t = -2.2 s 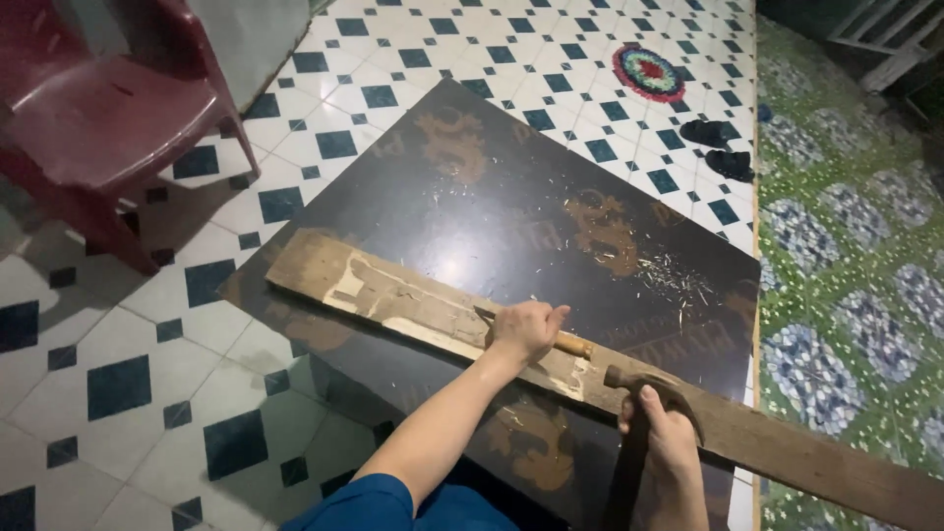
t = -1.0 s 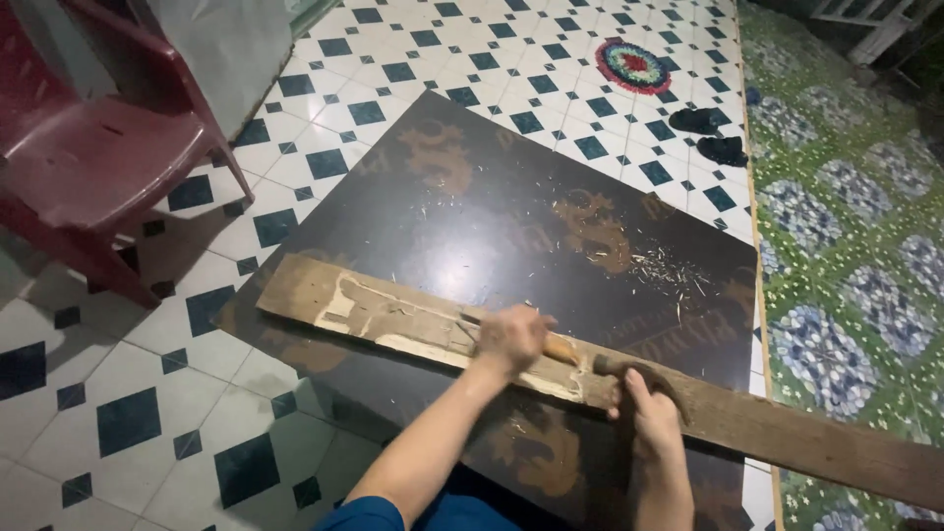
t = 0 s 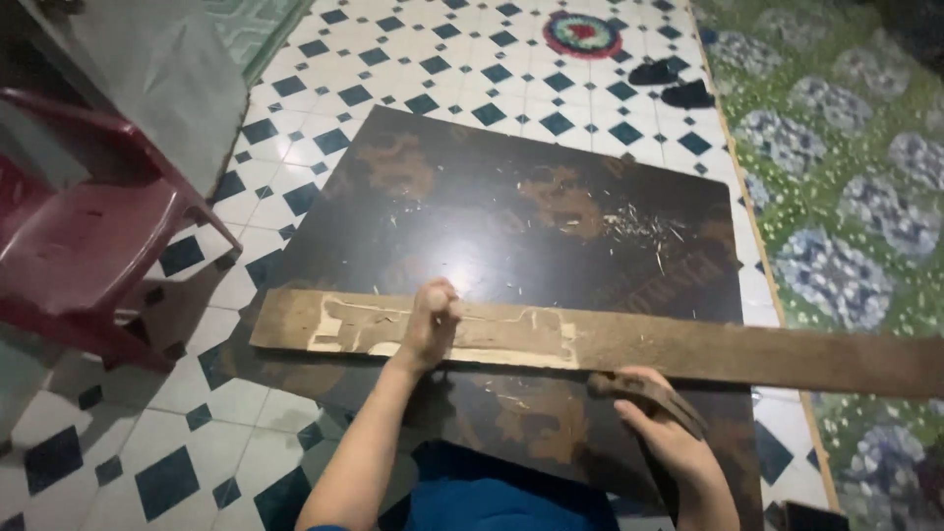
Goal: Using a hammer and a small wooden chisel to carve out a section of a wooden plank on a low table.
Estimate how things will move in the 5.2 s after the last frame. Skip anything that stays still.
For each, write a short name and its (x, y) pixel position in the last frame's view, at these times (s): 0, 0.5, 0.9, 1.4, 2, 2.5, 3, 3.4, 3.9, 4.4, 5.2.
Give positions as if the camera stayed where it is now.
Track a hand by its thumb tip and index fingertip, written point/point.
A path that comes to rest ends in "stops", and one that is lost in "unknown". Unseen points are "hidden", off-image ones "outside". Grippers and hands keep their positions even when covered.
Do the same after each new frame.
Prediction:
claw hammer with dark handle: (649, 413) (650, 407) (660, 420) (625, 385) (512, 339) (557, 365) (606, 386) (587, 389) (637, 373) (658, 372) (651, 369)
wooden-handled chisel: (438, 310) (332, 326) (331, 339) (402, 360) (336, 363) (345, 295) (442, 305) (429, 316) (535, 347) (557, 341) (457, 290)
left hand: (452, 314)/(446, 317) (335, 320)/(339, 311) (342, 330)/(338, 326) (398, 379)/(430, 350) (339, 377)/(352, 360) (363, 294)/(362, 286) (449, 309)/(466, 305) (438, 315)/(458, 326) (536, 351)/(550, 349) (569, 353)/(585, 333) (469, 276)/(484, 294)
right hand: (619, 403)/(618, 378) (626, 399)/(622, 380) (628, 418)/(624, 397) (592, 392)/(578, 377) (485, 347)/(479, 333) (536, 370)/(531, 353) (578, 393)/(575, 372) (556, 400)/(553, 379) (610, 366)/(615, 340) (639, 363)/(642, 332) (619, 375)/(616, 336)

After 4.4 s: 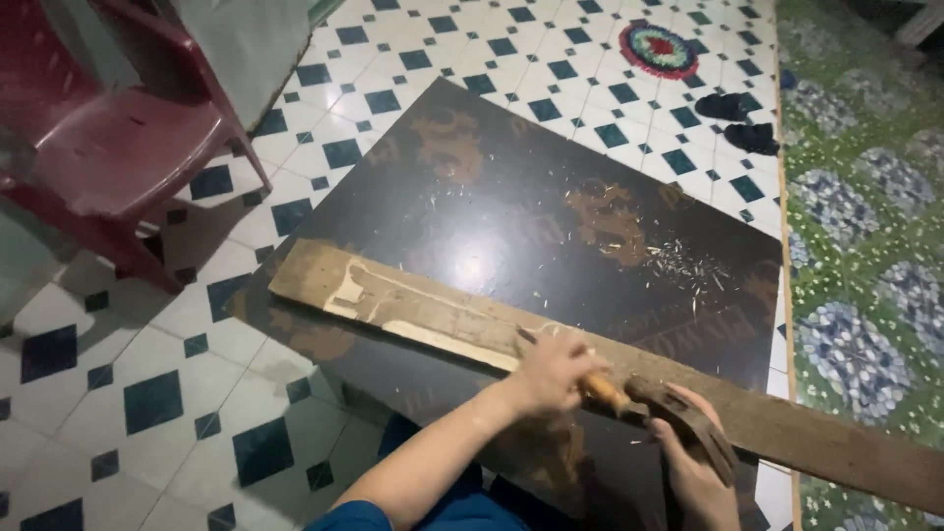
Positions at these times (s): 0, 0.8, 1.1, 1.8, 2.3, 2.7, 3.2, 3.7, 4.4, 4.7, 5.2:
claw hammer with dark handle: (676, 434) (673, 433) (676, 441) (683, 460) (659, 421) (589, 329) (619, 360) (700, 448) (706, 445) (703, 424) (699, 301)
wooden-handled chisel: (575, 372) (488, 297) (480, 296) (390, 279) (400, 276) (485, 307) (517, 319) (590, 372) (590, 359) (577, 300) (531, 289)
left hand: (584, 387)/(607, 371) (505, 287)/(513, 306) (506, 288)/(498, 307) (401, 261)/(406, 278) (432, 261)/(421, 287) (507, 295)/(486, 312) (542, 318)/(519, 324) (619, 384)/(605, 376) (626, 365)/(601, 363) (597, 299)/(603, 310) (575, 288)/(551, 302)
right hand: (659, 420)/(668, 387) (637, 430)/(643, 388) (640, 438)/(645, 397) (647, 457)/(650, 418) (622, 427)/(622, 382) (557, 325)/(555, 289) (593, 349)/(598, 323) (686, 430)/(686, 397) (687, 435)/(685, 399) (679, 421)/(674, 380) (635, 277)/(644, 249)

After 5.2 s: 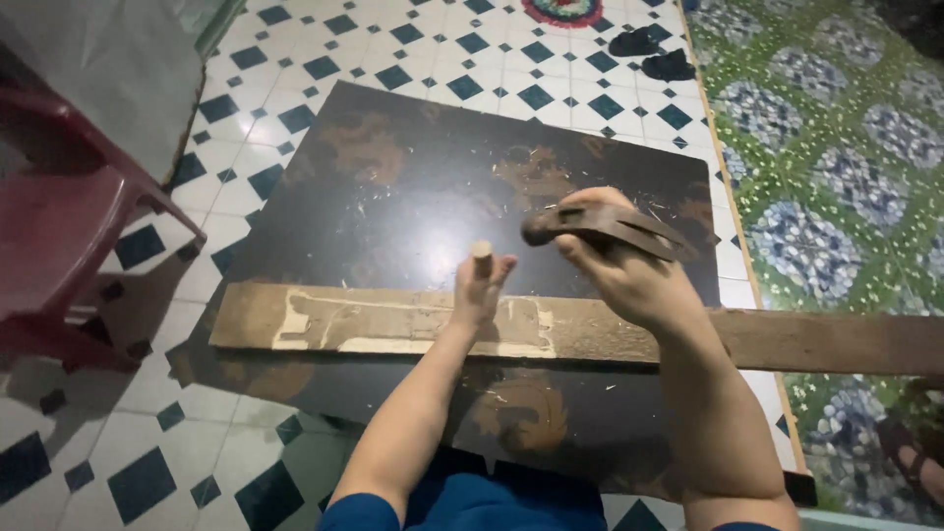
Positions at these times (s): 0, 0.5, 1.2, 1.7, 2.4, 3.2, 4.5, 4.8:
claw hammer with dark handle: (619, 243) (592, 239) (539, 222) (650, 298) (686, 363) (668, 358) (590, 267) (660, 364)
wooden-handled chisel: (481, 270) (470, 273) (474, 283) (472, 272) (465, 276) (472, 281) (494, 295) (531, 325)
left hand: (522, 257)/(503, 278) (502, 258)/(487, 288) (488, 263)/(497, 279) (487, 246)/(482, 264) (482, 254)/(480, 277) (493, 271)/(491, 288) (526, 293)/(506, 295) (554, 332)/(539, 330)
right hand: (553, 237)/(560, 206) (518, 234)/(523, 206) (424, 228)/(456, 229) (533, 293)/(551, 304) (640, 346)/(635, 327) (627, 362)/(624, 345) (501, 264)/(504, 261) (553, 349)/(568, 341)

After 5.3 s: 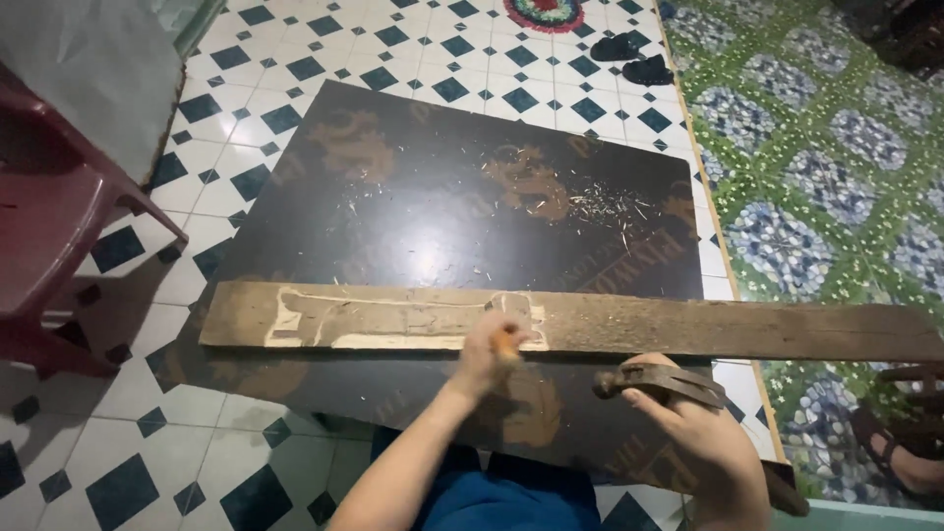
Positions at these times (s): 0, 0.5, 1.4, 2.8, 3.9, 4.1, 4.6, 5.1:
claw hammer with dark handle: (684, 407) (668, 388) (660, 357) (670, 337) (581, 271) (556, 281) (648, 313) (641, 294)
wooden-handled chisel: (504, 338) (464, 282) (486, 284) (459, 281) (464, 292) (456, 290) (436, 285) (460, 280)
left hand: (524, 330)/(521, 336) (488, 285)/(475, 284) (512, 289)/(492, 282) (482, 289)/(475, 282) (495, 311)/(498, 294) (498, 303)/(498, 290) (452, 286)/(448, 278) (485, 290)/(478, 280)
right hand: (627, 389)/(625, 372) (608, 373)/(606, 358) (578, 344)/(589, 332) (573, 318)/(584, 313) (467, 276)/(496, 272) (462, 289)/(491, 274) (537, 300)/(560, 301) (539, 290)/(566, 285)

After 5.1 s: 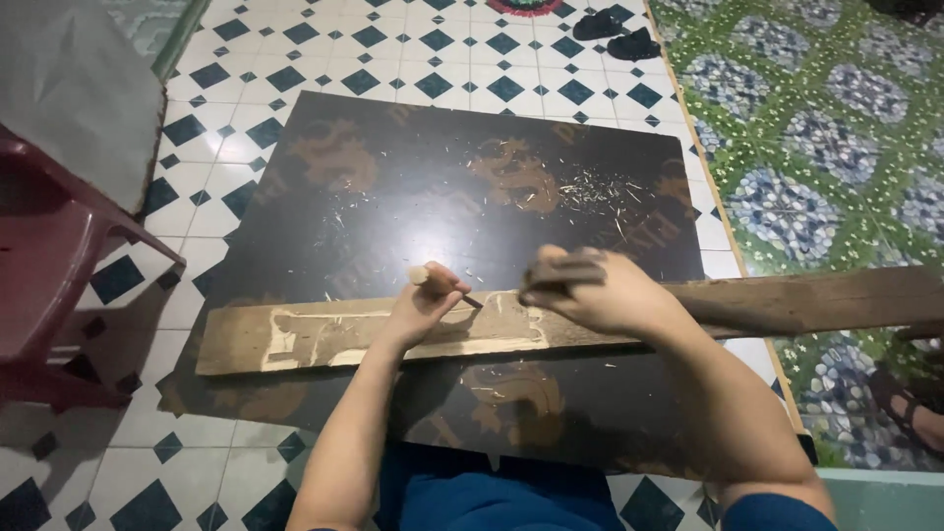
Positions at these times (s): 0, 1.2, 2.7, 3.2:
claw hammer with dark handle: (622, 292) (631, 300) (586, 296) (652, 319)
wooden-handled chisel: (445, 288) (450, 258) (444, 305) (444, 280)
left hand: (471, 296)/(464, 286) (475, 261)/(452, 257) (461, 298)/(452, 302) (469, 281)/(452, 272)
right hand: (517, 297)/(547, 287) (540, 293)/(557, 300) (470, 317)/(493, 318) (555, 315)/(559, 313)

